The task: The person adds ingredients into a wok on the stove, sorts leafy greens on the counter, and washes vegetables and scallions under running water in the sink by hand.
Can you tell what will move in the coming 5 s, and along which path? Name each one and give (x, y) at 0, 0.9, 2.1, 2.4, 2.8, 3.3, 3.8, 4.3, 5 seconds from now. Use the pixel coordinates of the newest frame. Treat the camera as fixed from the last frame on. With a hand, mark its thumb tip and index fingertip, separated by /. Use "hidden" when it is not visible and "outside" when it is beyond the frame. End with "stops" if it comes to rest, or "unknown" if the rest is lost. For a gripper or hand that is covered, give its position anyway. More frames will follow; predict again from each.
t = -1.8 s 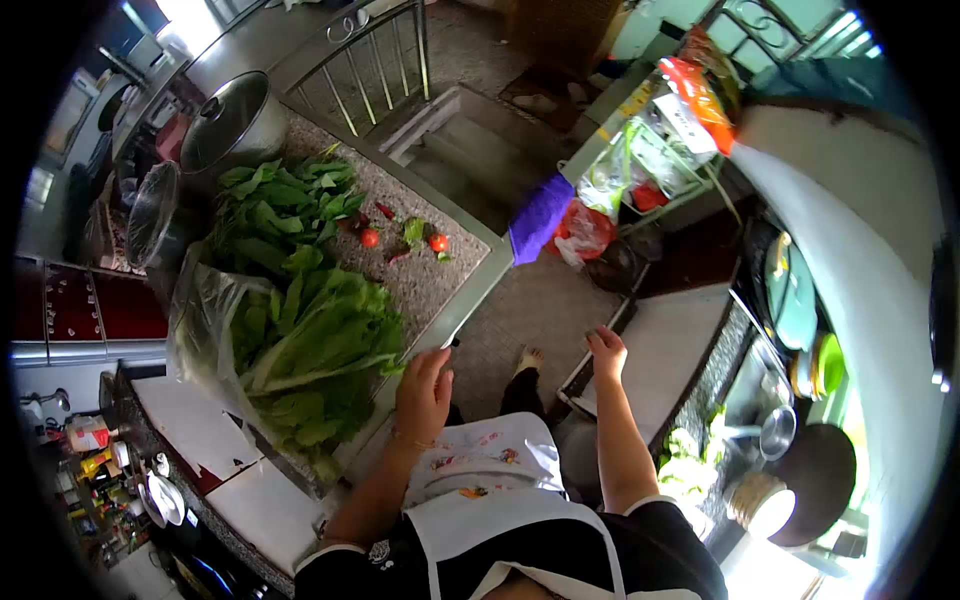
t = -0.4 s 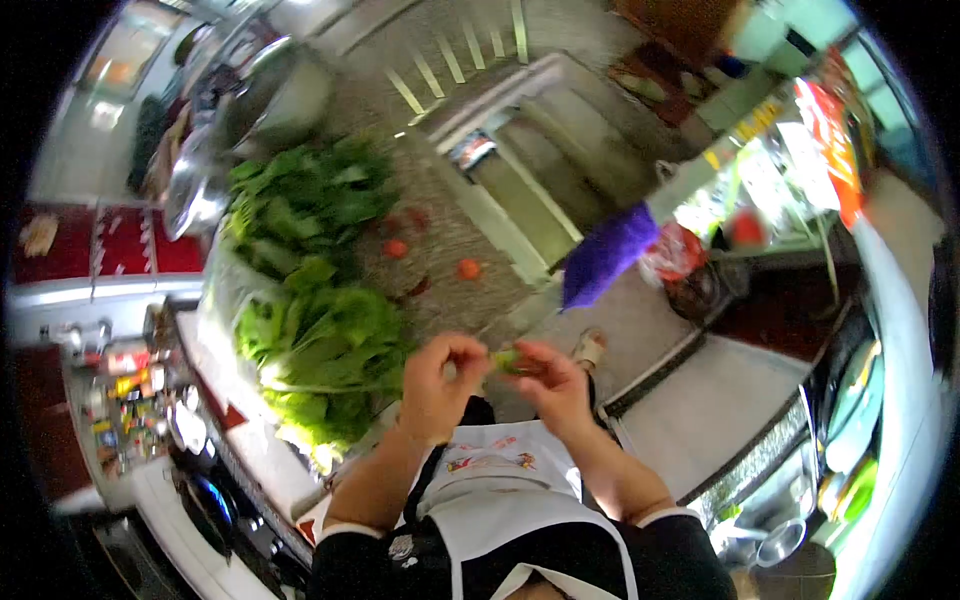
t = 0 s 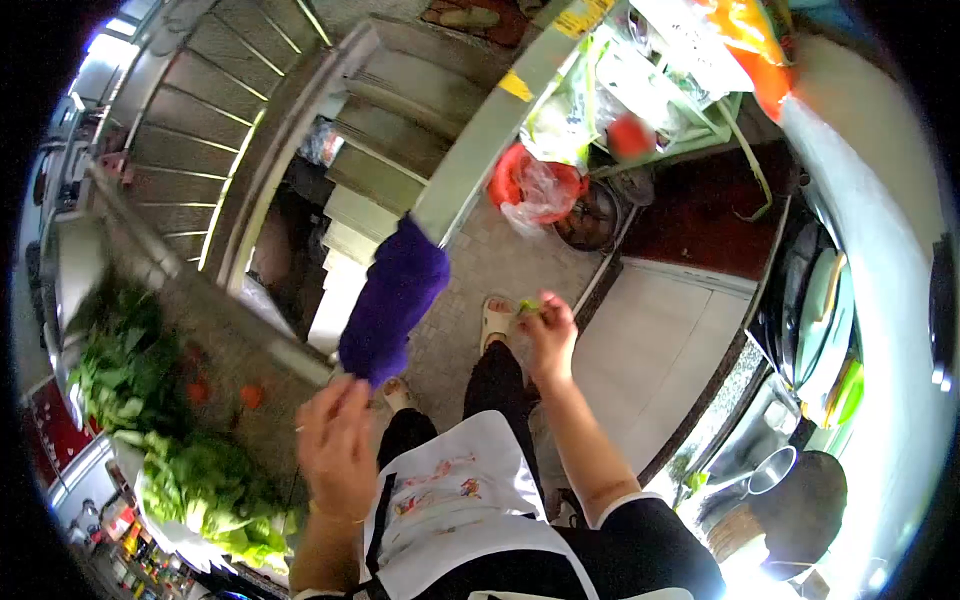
bunch of lettuce heads: (218, 487) (218, 487) (218, 487) (218, 487) (218, 487) (205, 502) (226, 493) (219, 498) (218, 559)
clear plastic vegetable bag: (150, 487) (150, 487) (150, 487) (150, 487) (150, 487) (150, 487) (144, 489) (146, 465) (149, 465)

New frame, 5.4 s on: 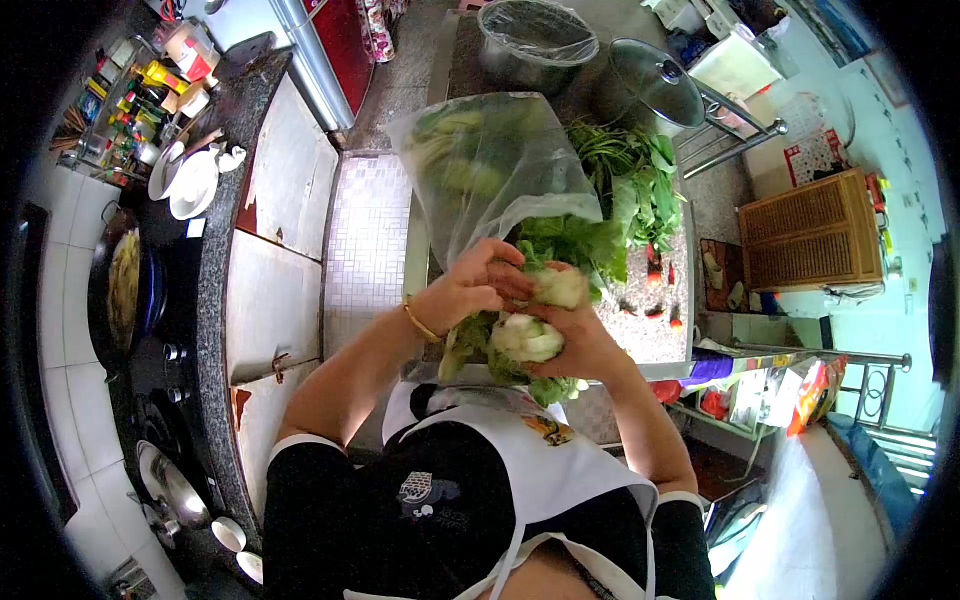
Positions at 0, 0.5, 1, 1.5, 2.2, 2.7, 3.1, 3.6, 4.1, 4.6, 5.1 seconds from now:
bunch of lettuce heads: (535, 318) (619, 339) (679, 513) (595, 581) (584, 580) (618, 579) stops
bunch of loose lettuce leaves: (468, 345) (468, 345) (468, 345) (468, 345) (468, 345) (496, 347) (496, 350) (559, 357) (533, 349) (563, 390) (554, 392)
left hand: (503, 301)/(520, 263) (450, 321)/(490, 315) (481, 335)/(527, 334) (471, 336)/(508, 330) (473, 327)/(496, 327) (480, 364)/(491, 361) (481, 372)/(492, 369) (546, 385)/(555, 369) (523, 320)/(535, 319) (539, 299)/(531, 292) (502, 309)/(491, 280)
right hand: (529, 365)/(521, 311) (630, 390)/(670, 338) (686, 568)/(700, 557) outside (618, 595)/(612, 598) (572, 444)/(587, 427) (557, 389)/(558, 384) (604, 386)/(608, 382) (558, 346)/(556, 323) (578, 377)/(579, 354) (576, 372)/(581, 356)

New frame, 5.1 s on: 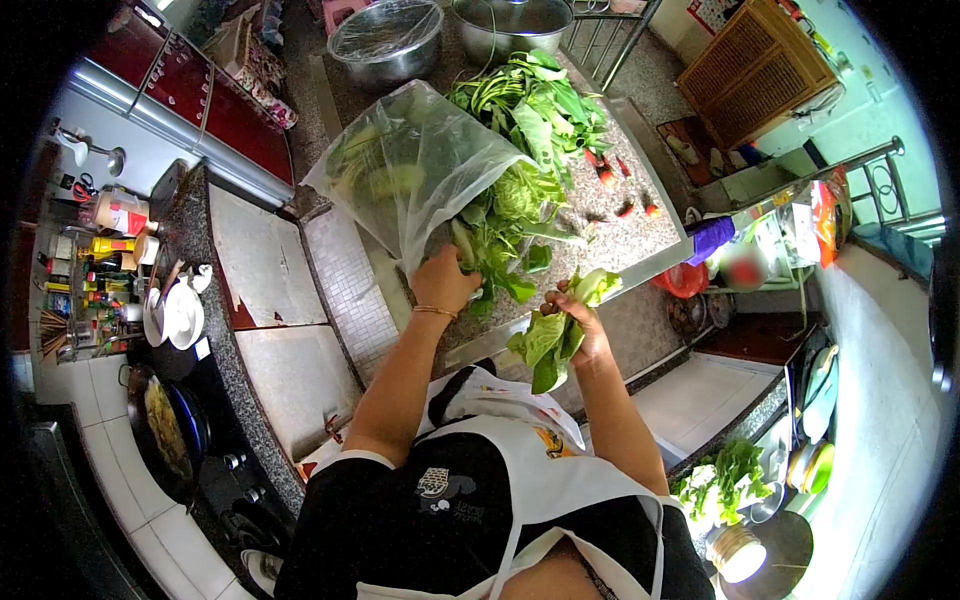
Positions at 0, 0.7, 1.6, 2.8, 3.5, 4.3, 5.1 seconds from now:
bunch of loose lettuce leaves: (561, 330) (573, 295) (593, 330) (584, 361) (610, 387) (601, 416) (586, 400)
left hand: (476, 280)/(455, 261) (467, 296)/(463, 275) (523, 256)/(534, 241) (474, 288)/(483, 279) (548, 392)/(569, 371) (539, 368)/(543, 364) (542, 318)/(545, 316)
right hand: (564, 301)/(565, 285) (576, 286)/(586, 237) (589, 333)/(598, 310) (618, 343)/(576, 315) (644, 379)/(633, 363) (616, 413)/(598, 402) (598, 404)/(574, 396)

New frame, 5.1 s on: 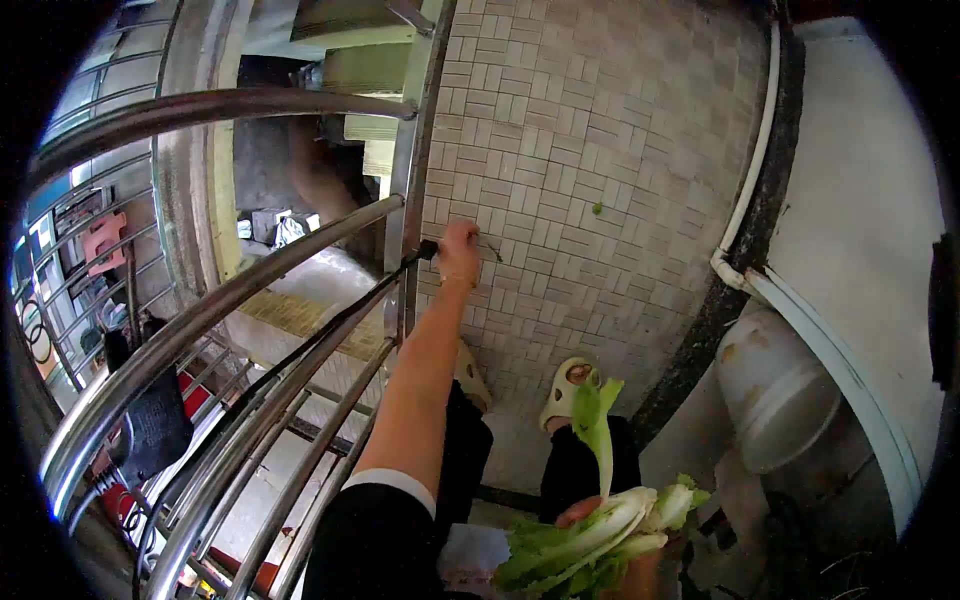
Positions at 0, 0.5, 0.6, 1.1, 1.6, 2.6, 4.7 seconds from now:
bunch of loose lettuce leaves: (600, 537) (599, 527) (602, 520) (607, 494) (567, 554) hidden hidden
thin vegetable stem scrap: (492, 250) (592, 215) (618, 209) hidden hidden hidden hidden
tiny green leaf bit: (597, 208) (597, 208) (601, 164) outside hidden hidden hidden
left hand: (471, 241)/(474, 232) (585, 219)/(587, 213) (602, 220)/(605, 215) unknown
right hand: (659, 505)/(582, 501) (666, 502)/(590, 490) (671, 499)/(593, 485) (688, 538)/(623, 476) outside/(586, 561) unknown

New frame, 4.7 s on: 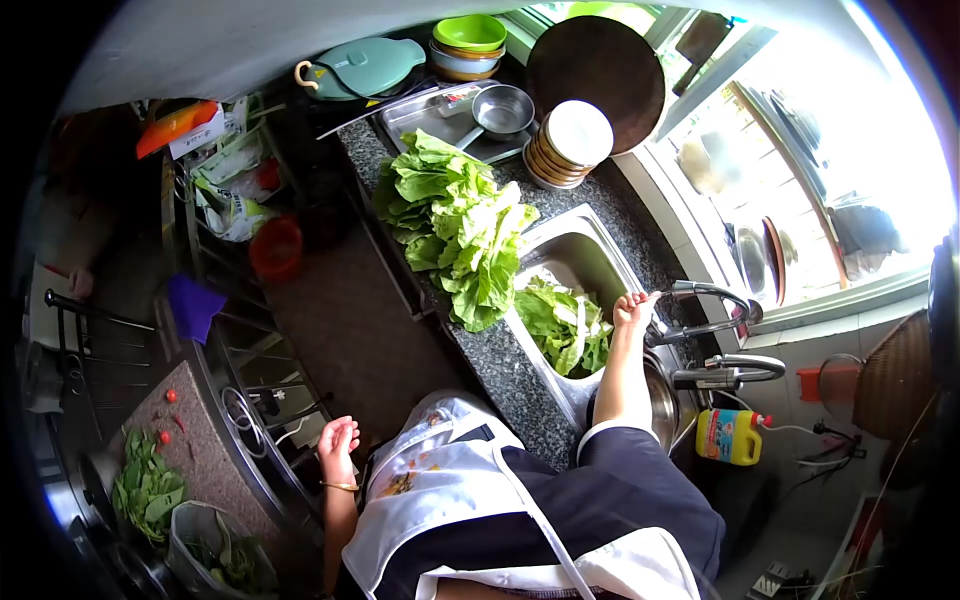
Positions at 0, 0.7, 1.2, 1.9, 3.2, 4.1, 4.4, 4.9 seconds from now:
clear plastic vegetable bag: (219, 552) (219, 552) (219, 552) (219, 552) (220, 562) outside (208, 590) outside
left hand: (346, 425)/(348, 418) (364, 412)/(365, 406) (365, 417)/(365, 408) (214, 558)/(190, 573) (161, 564)/(161, 565) outside (218, 585)/(208, 588) outside
right hand: (661, 294)/(643, 297) (660, 267)/(664, 284) (632, 317)/(644, 322) (395, 321)/(388, 286) (122, 504)/(110, 495) (152, 592)/(155, 597) unknown

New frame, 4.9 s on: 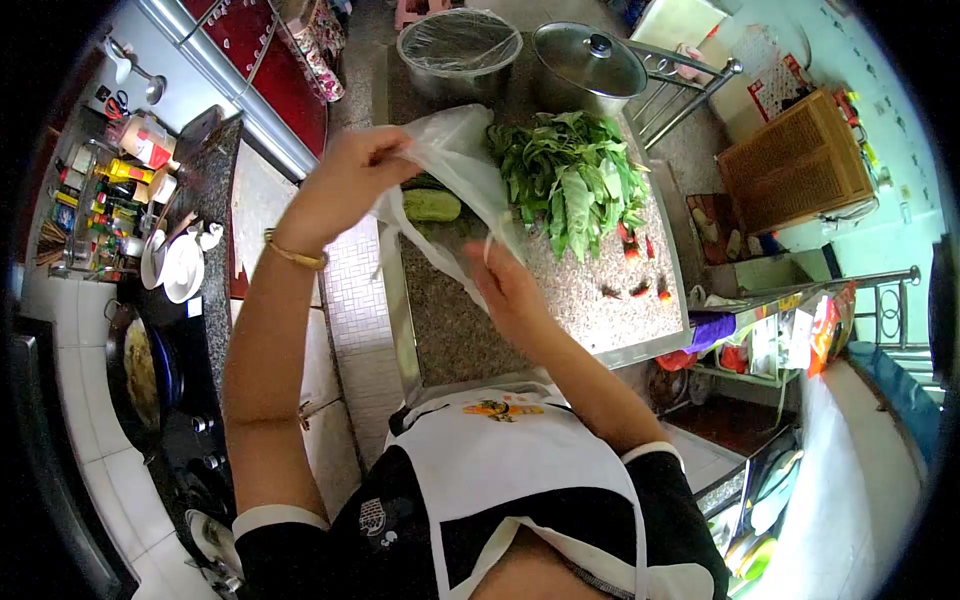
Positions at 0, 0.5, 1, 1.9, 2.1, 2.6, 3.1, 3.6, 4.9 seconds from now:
clear plastic vegetable bag: (447, 187) (452, 179) (444, 176) (441, 192) (456, 195) (455, 207) (459, 195) (459, 195) hidden
bunch of scallions: hidden hidden hidden (470, 238) (486, 241) (527, 250) (629, 316) (628, 571) outside
left hand: (418, 163)/(417, 155) (396, 144)/(403, 138) (394, 139)/(408, 126) (413, 170)/(418, 157) (451, 176)/(451, 167) (457, 196)/(449, 188) (508, 311)/(512, 289) (608, 479)/(628, 471) outside
right hand: (475, 273)/(465, 258) (448, 240)/(444, 230) (422, 172)/(422, 163) (454, 215)/(453, 195) (451, 170)/(452, 166) (565, 274)/(559, 245) (727, 346)/(701, 353) (653, 597)/(648, 588) outside

